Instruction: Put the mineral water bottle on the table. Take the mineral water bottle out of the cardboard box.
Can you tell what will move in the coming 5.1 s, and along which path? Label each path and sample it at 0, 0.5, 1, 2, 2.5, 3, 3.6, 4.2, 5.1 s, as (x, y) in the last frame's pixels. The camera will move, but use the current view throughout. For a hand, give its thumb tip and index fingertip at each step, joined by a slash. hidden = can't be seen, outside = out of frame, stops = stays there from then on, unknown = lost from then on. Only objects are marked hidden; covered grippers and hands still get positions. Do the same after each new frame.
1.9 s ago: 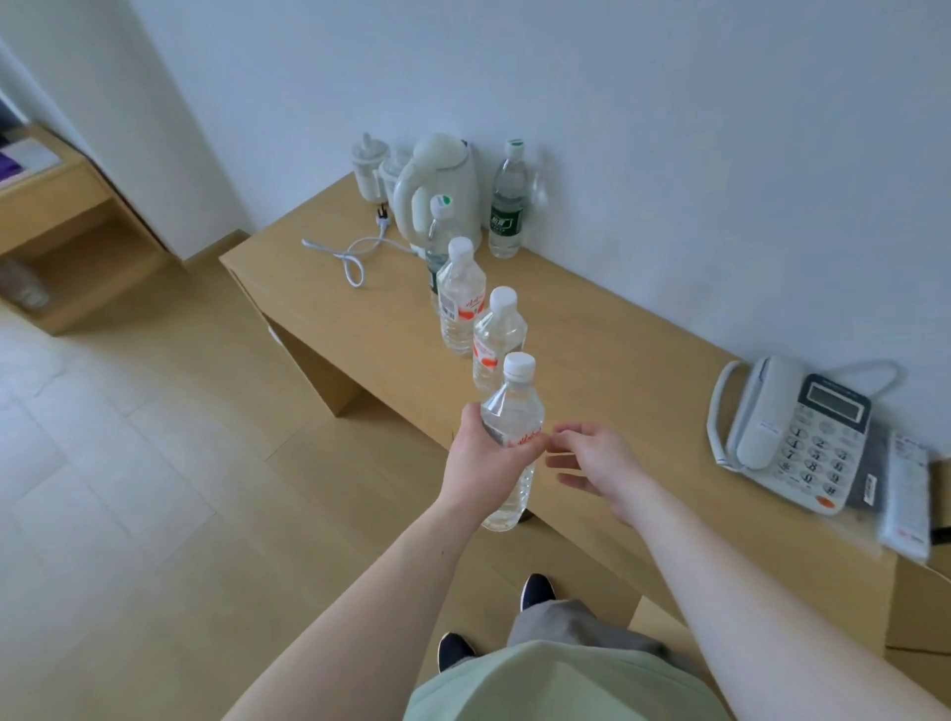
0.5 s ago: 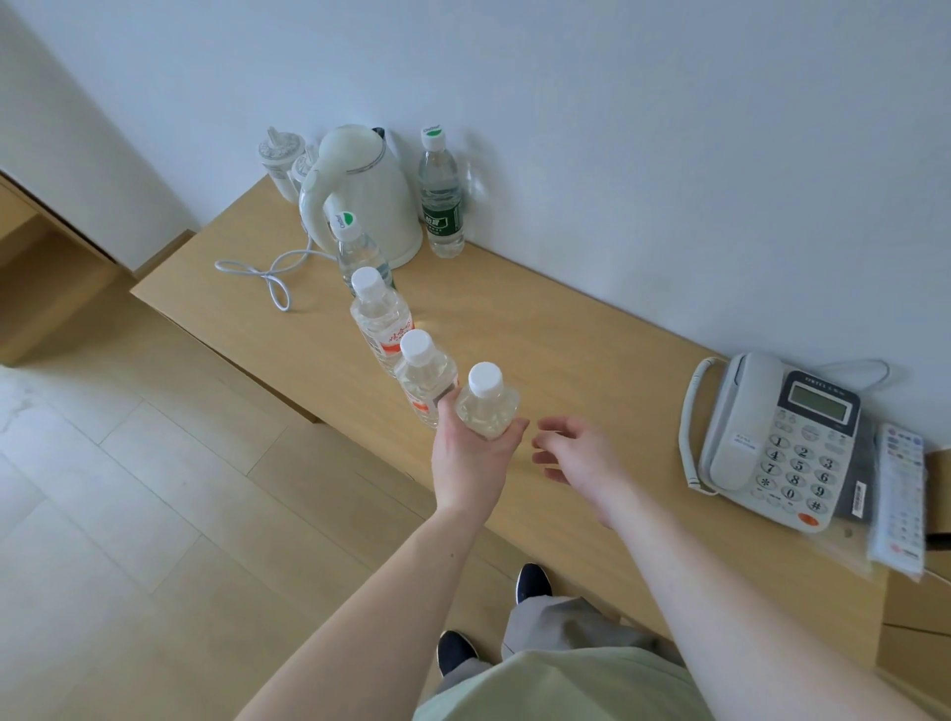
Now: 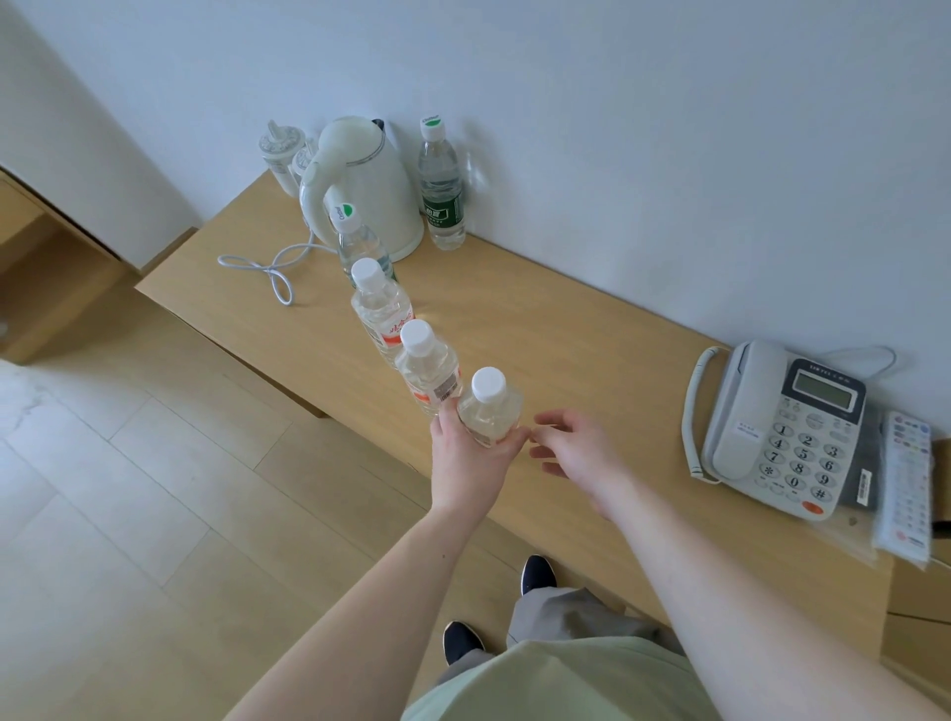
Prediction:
left hand: (528, 430)/(470, 394) (507, 484)/(480, 469) (547, 505)/(535, 492) outside outside outside outside unknown
right hand: (536, 431)/(533, 420) (539, 442)/(537, 434) (585, 486)/(579, 477) outside outside outside outside unknown

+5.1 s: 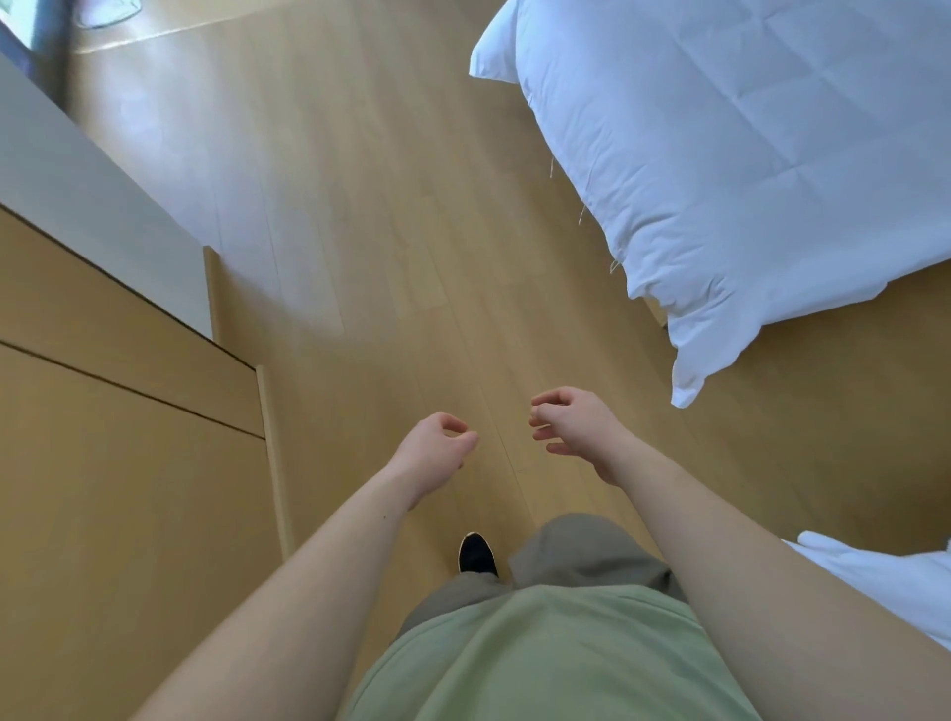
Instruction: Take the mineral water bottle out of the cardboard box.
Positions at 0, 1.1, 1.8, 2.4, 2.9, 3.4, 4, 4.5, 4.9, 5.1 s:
left hand: (471, 430)/(466, 430) (475, 134)/(469, 148) (423, 25)/(420, 42) outside outside outside outside outside outside outside
right hand: (539, 413)/(532, 409) (525, 112)/(521, 116) (462, 0)/(460, 7) outside outside outside outside outside outside outside

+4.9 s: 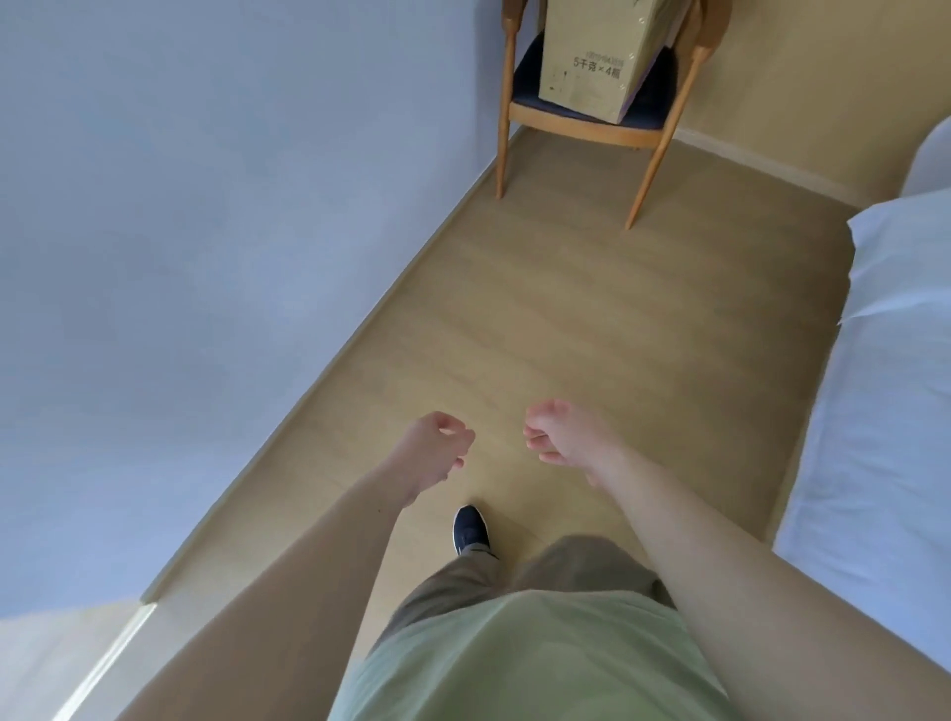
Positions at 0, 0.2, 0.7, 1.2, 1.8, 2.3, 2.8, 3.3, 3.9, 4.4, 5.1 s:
clear water bottle with red and white label: hidden hidden hidden hidden (644, 39) (644, 39) (644, 39) (644, 39) (644, 39) (636, 57) (637, 36)
left hand: (470, 434)/(466, 435) (468, 361)/(466, 364) (502, 214)/(498, 223) (546, 98)/(541, 110) outside outside outside outside (614, 4)/(611, 14) (606, 28)/(594, 37) (615, 10)/(604, 23)
right hand: (531, 422)/(524, 422) (527, 358)/(519, 358) (562, 206)/(555, 214) (577, 108)/(571, 117) outside/(556, 7) outside outside outside (634, 22)/(657, 30) (622, 58)/(647, 65) (623, 41)/(646, 44)

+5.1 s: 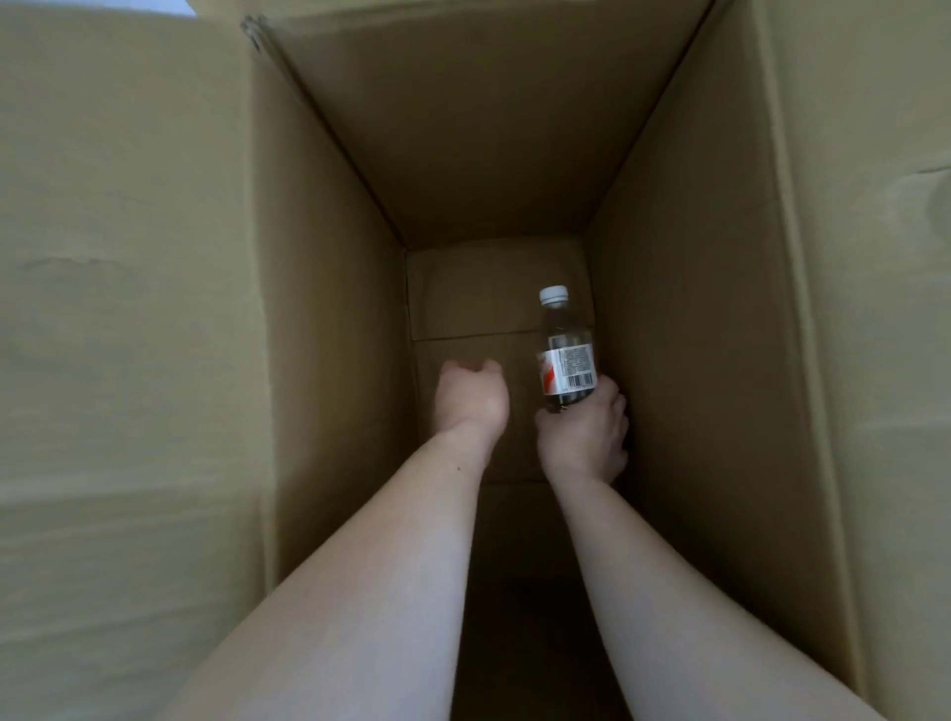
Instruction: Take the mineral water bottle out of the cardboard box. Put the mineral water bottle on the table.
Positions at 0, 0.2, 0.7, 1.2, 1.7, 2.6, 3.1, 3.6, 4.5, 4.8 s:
clear water bottle with red and white label: (566, 372) (572, 368) (569, 388) (643, 581) outside hidden hidden hidden hidden hidden
left hand: (487, 363)/(464, 362) (498, 370)/(485, 372) (487, 420)/(481, 414) (446, 592)/(451, 573) outside unknown
right hand: (543, 408)/(595, 380) (542, 409)/(603, 374) (527, 457)/(599, 390) (541, 661)/(695, 567) outside unknown

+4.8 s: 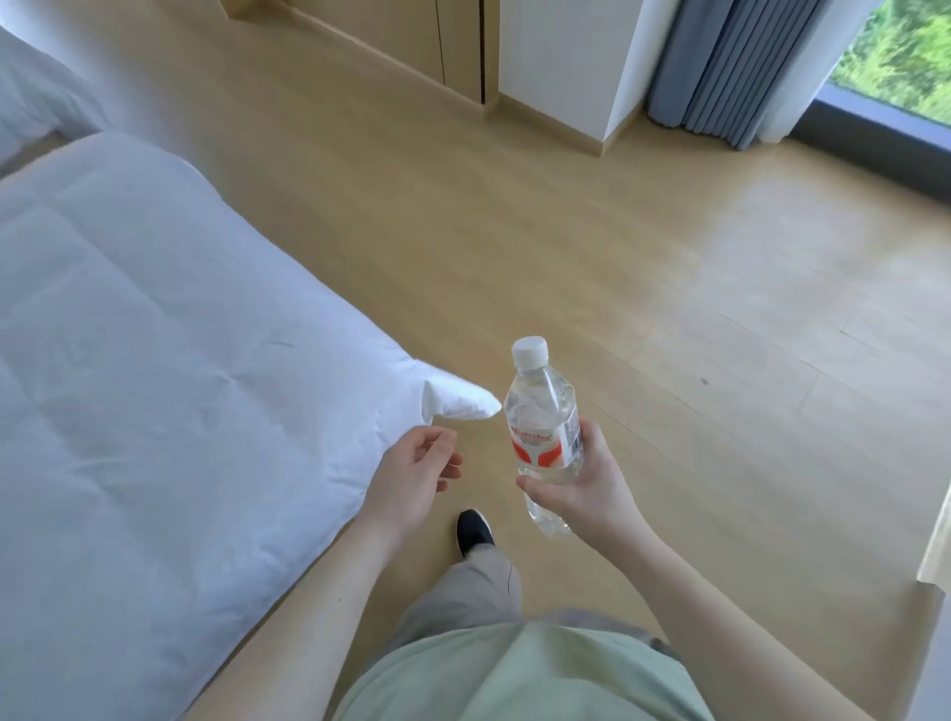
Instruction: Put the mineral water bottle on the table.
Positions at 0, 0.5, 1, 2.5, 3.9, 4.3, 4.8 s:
clear water bottle with red and white label: (544, 436) (516, 267) (531, 112) outside outside outside outside
left hand: (445, 436)/(455, 440) (445, 257)/(453, 264) (465, 141)/(471, 149) outside outside outside outside
right hand: (522, 482)/(551, 431) (501, 300)/(520, 263) (530, 141)/(535, 114) outside outside outside outside

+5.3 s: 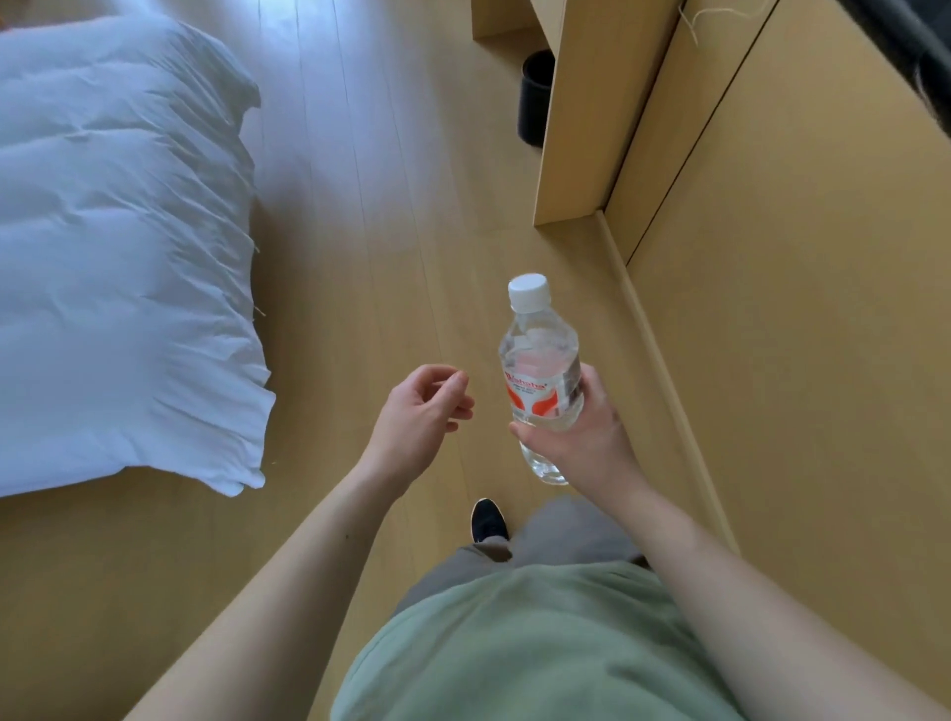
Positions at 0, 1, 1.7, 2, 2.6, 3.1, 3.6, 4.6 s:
clear water bottle with red and white label: (541, 379) (482, 73) outside outside outside outside outside outside
left hand: (459, 374)/(465, 379) (407, 81)/(413, 90) outside outside outside outside outside outside
right hand: (513, 429)/(544, 382) (464, 103)/(483, 75) outside outside outside outside outside outside

